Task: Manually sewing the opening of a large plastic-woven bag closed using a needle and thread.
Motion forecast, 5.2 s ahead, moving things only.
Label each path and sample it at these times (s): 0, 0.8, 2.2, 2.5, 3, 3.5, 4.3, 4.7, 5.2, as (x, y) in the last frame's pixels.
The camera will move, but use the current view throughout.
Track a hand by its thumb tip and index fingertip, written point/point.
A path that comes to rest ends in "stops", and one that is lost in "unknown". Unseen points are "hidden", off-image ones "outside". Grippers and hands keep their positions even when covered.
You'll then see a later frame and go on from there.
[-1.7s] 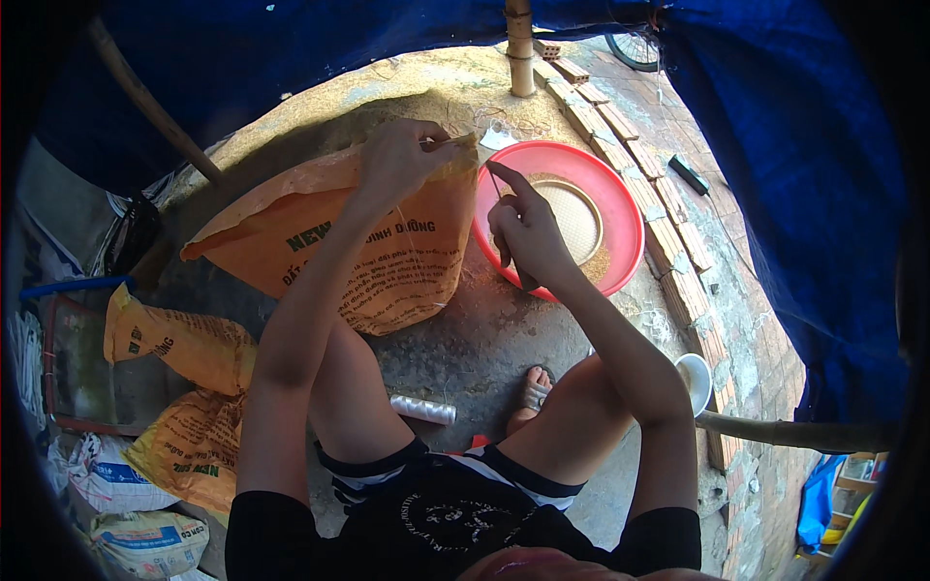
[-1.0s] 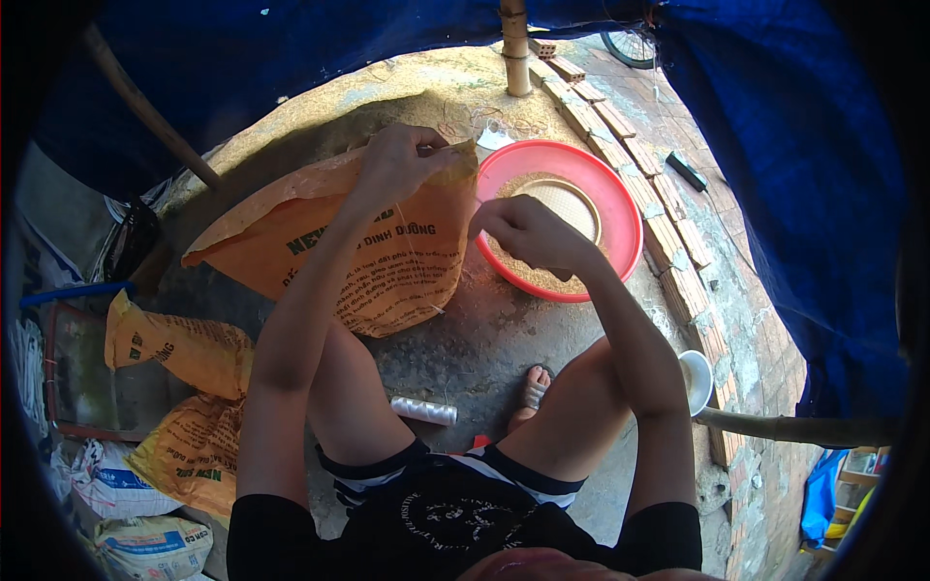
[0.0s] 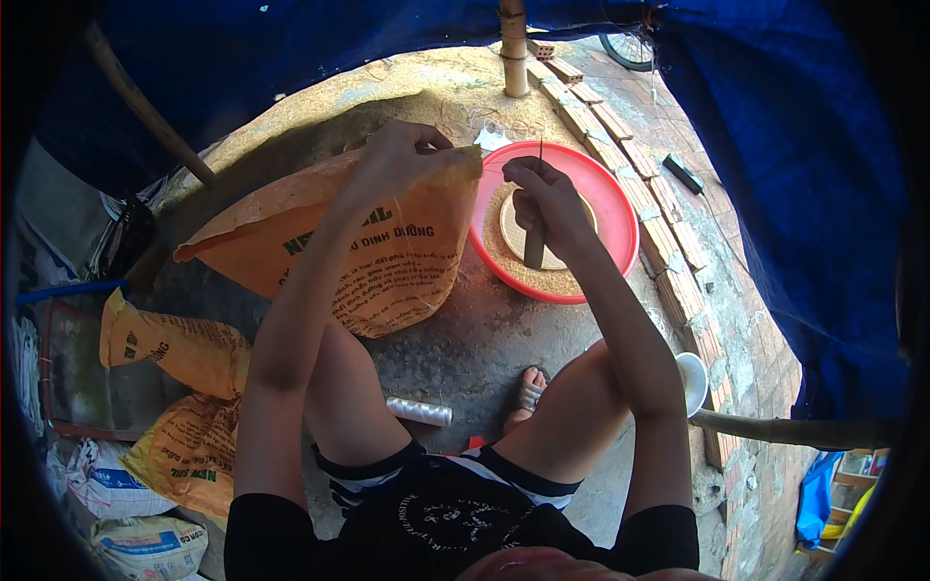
large orange woven sack: (366, 243) (385, 236) (381, 244) (364, 246) (364, 243) (364, 242) (353, 237) stops
wooden-handled sewing needle: (535, 232) (538, 210) (530, 224) (526, 225) (533, 226) (530, 227) (531, 232) (605, 211) (594, 240)
length of white thread: (491, 166) (512, 129) (509, 154) (510, 158) (515, 157) (501, 157) (481, 158) (548, 144) (521, 174)
left hand: (453, 157)/(442, 152) (502, 115)/(495, 118) (454, 68)/(454, 53) (505, 173)/(504, 163) (511, 167)/(504, 163) (490, 161)/(487, 153) (481, 143)/(477, 135) (488, 152)/(488, 146) (503, 169)/(506, 158)
right hand: (512, 169)/(505, 172) (523, 144)/(528, 143) (527, 154)/(516, 164) (526, 153)/(516, 167) (534, 152)/(520, 167) (530, 157)/(511, 164) (483, 172)/(481, 156) (609, 143)/(606, 141) (564, 180)/(586, 132)

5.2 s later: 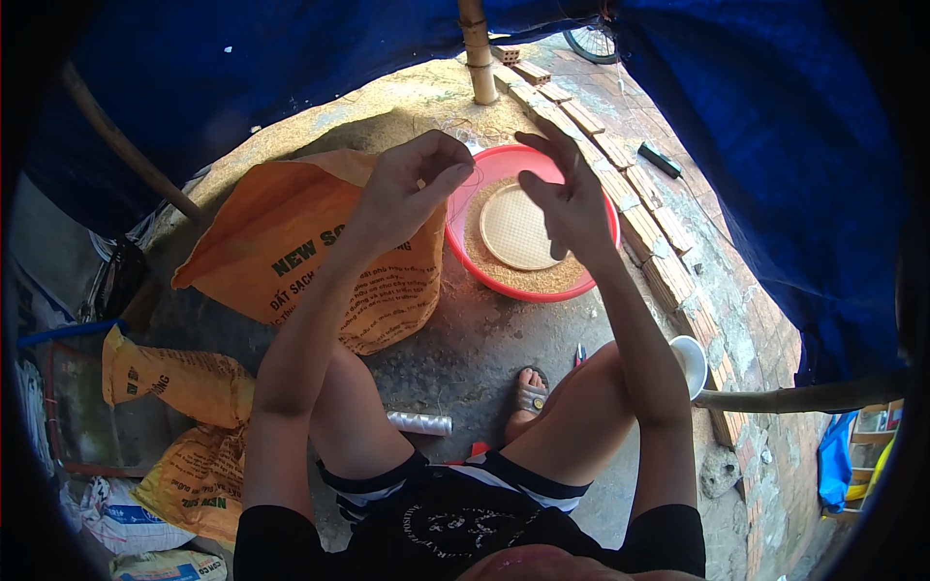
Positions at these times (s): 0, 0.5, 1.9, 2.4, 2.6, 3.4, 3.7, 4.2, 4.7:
wooden-handled sewing needle: (562, 232) (604, 208) (475, 241) (492, 219) (495, 217) (488, 224) (499, 231) (482, 220) (503, 229)
length of white thread: (482, 177) (512, 176) (384, 287) (454, 195) (453, 188) (445, 192) (463, 189) (441, 191) (470, 184)
left hand: (464, 175)/(466, 164) (442, 158)/(440, 145) (398, 232)/(402, 218) (443, 208)/(444, 204) (437, 192)/(435, 188) (427, 179)/(435, 183) (452, 198)/(462, 190) (480, 224)/(476, 212) (435, 160)/(434, 144)
right hand: (525, 178)/(543, 128) (593, 142)/(582, 128) (423, 185)/(418, 185) (458, 161)/(452, 164) (464, 154)/(455, 163) (453, 160)/(439, 160) (454, 200)/(448, 184) (447, 197)/(447, 204) (474, 172)/(457, 174)

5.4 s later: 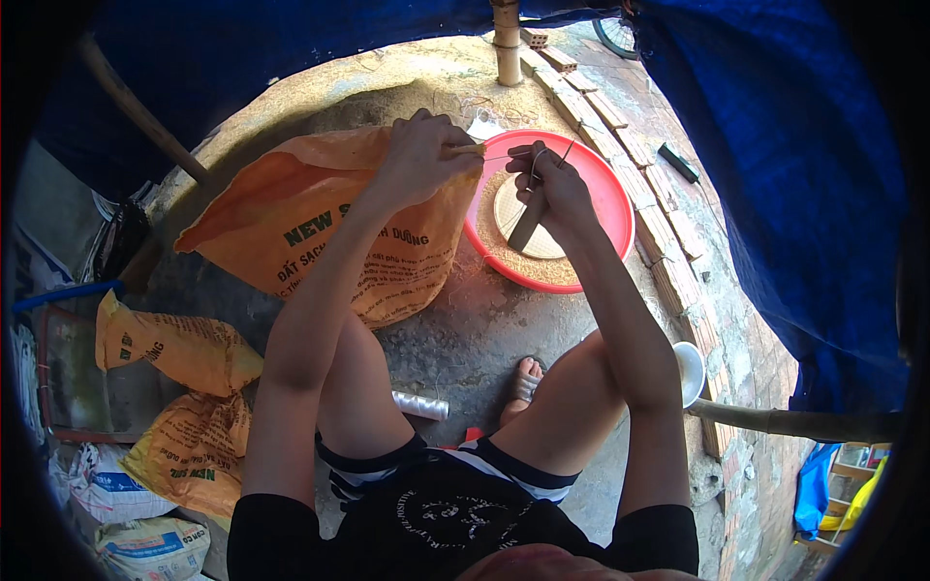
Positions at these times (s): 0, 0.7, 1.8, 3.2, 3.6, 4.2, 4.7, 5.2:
wooden-handled sewing needle: (530, 219) (619, 235) (520, 209) (548, 207) (544, 205) (538, 206) (534, 203) (530, 203)
length of white thread: (503, 157) (526, 160) hidden hidden hidden hidden hidden hidden
left hand: (477, 161)/(466, 145) (432, 167)/(422, 129) (276, 169)/(286, 143) (206, 228)/(205, 219) (220, 221)/(213, 211) (213, 226)/(214, 197) (209, 232)/(212, 205) (441, 146)/(438, 110)
right hand: (538, 144)/(511, 155) (592, 175)/(577, 169) (480, 151)/(482, 155) (507, 147)/(510, 156) (504, 147)/(506, 150) (496, 149)/(498, 152) (495, 140)/(493, 149) (486, 144)/(492, 157)

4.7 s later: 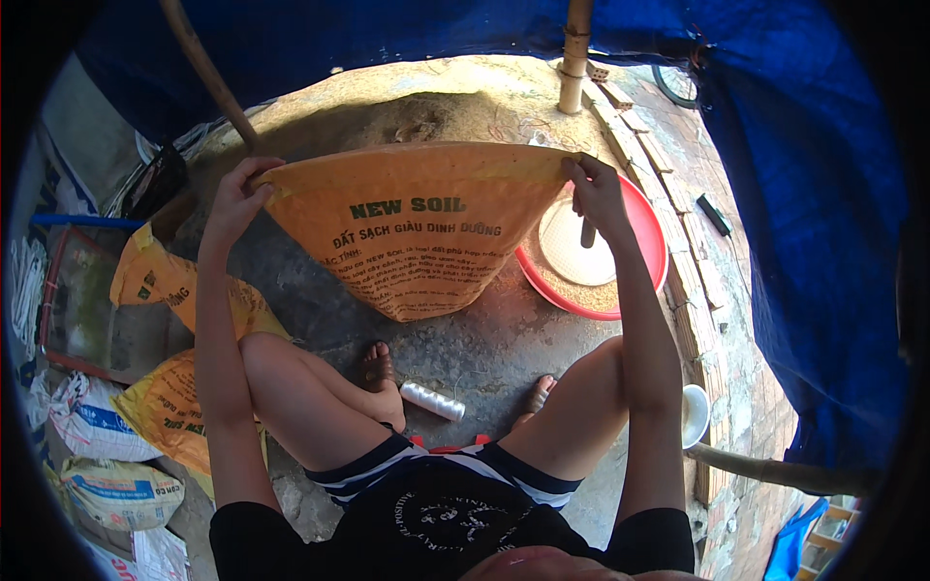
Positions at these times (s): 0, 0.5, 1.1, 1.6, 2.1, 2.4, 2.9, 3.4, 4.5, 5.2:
large orange woven sack: (410, 229) (425, 224) (433, 222) (413, 225) (428, 224) (427, 225) (426, 222) (425, 220) (424, 227) (417, 226)
wooden-handled sewing needle: (590, 225) (588, 224) (604, 223) (582, 222) (603, 204) (576, 241) (573, 239) (578, 238) (561, 244) (539, 245)
left hand: (271, 188)/(279, 162) (526, 155)/(527, 122) (514, 163)/(511, 143) (496, 168)/(490, 144) (505, 162)/(500, 141) (505, 170)/(498, 145) (502, 168)/(501, 147) (513, 158)/(515, 140) (527, 160)/(534, 153) (523, 161)/(532, 155)
right hand: (566, 161)/(561, 168) (558, 162)/(560, 176) (629, 187)/(603, 183) (592, 190)/(582, 197) (603, 169)/(572, 164) (559, 203)/(576, 169) (551, 193)/(553, 167) (553, 196)/(555, 170) (542, 195)/(551, 170) (520, 194)/(519, 181)

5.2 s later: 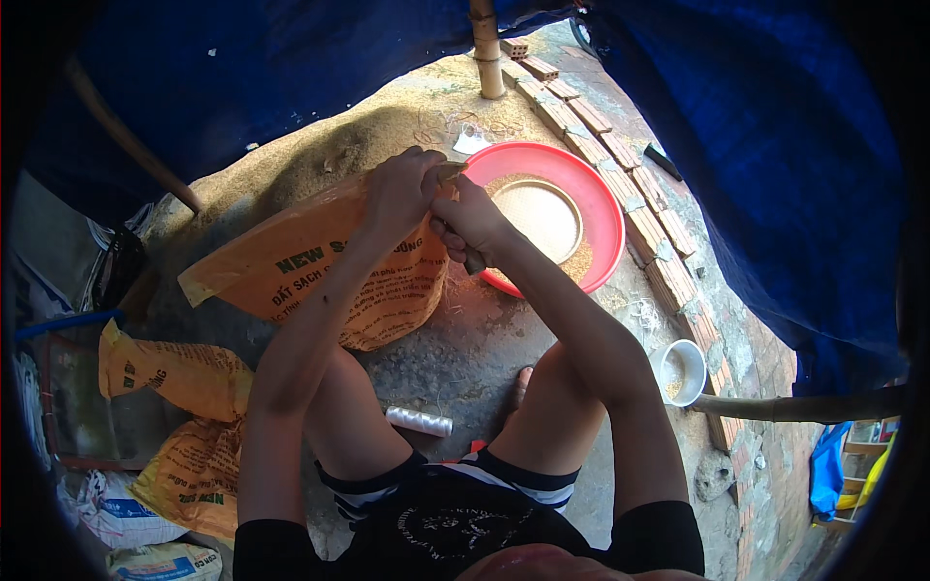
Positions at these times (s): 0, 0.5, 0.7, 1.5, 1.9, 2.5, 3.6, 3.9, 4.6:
large orange woven sack: (341, 264) (342, 265) (347, 265) (350, 267) (361, 268) (361, 263) (366, 260) (368, 260) (352, 272)
wooden-handled sewing needle: (468, 251) (470, 253) (480, 247) (455, 240) (444, 233) (441, 228) (444, 226) (448, 225) (442, 241)
left hand: (432, 169)/(440, 160) (433, 177)/(442, 163) (446, 187)/(457, 169) (474, 150)/(465, 134) (464, 199)/(468, 186) (460, 196)/(463, 187) (479, 162)/(471, 162) (476, 146)/(479, 141) (422, 187)/(423, 180)
right hand: (434, 206)/(432, 191) (436, 207)/(436, 198) (445, 205)/(443, 210) (443, 222)/(502, 180) (438, 223)/(496, 181) (436, 221)/(493, 178) (439, 219)/(486, 179) (441, 219)/(478, 172) (444, 227)/(462, 182)

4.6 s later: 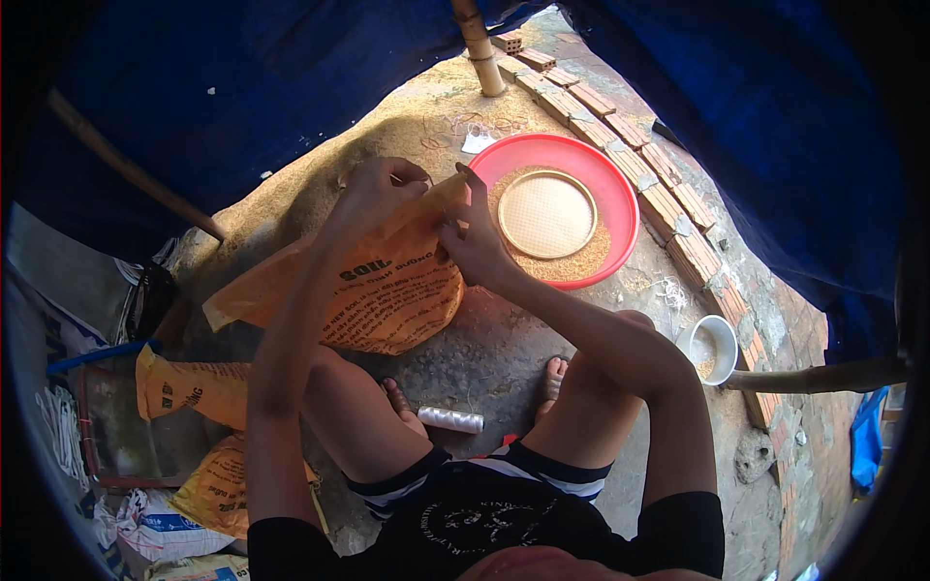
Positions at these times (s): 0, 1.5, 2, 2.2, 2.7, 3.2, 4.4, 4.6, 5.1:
wooden-handled sewing needle: (446, 240) (469, 265) (479, 261) (477, 251) (475, 249) (483, 263) (484, 259) (482, 256) (467, 250)
length of white thread: (397, 179) hidden (419, 172) (413, 175) hidden hidden hidden hidden hidden
left hand: (419, 191)/(421, 184) (417, 174)/(414, 168) (421, 172)/(423, 169) (426, 175)/(427, 169) (416, 183)/(416, 183) (378, 157)/(391, 161) (438, 192)/(435, 181) (441, 191)/(432, 180) (423, 167)/(415, 161)
right hand: (446, 226)/(458, 181) (455, 215)/(476, 181) (458, 221)/(471, 176) (463, 220)/(470, 163) (461, 229)/(463, 167) (464, 218)/(482, 167) (464, 213)/(489, 169) (463, 209)/(489, 168) (441, 203)/(463, 168)

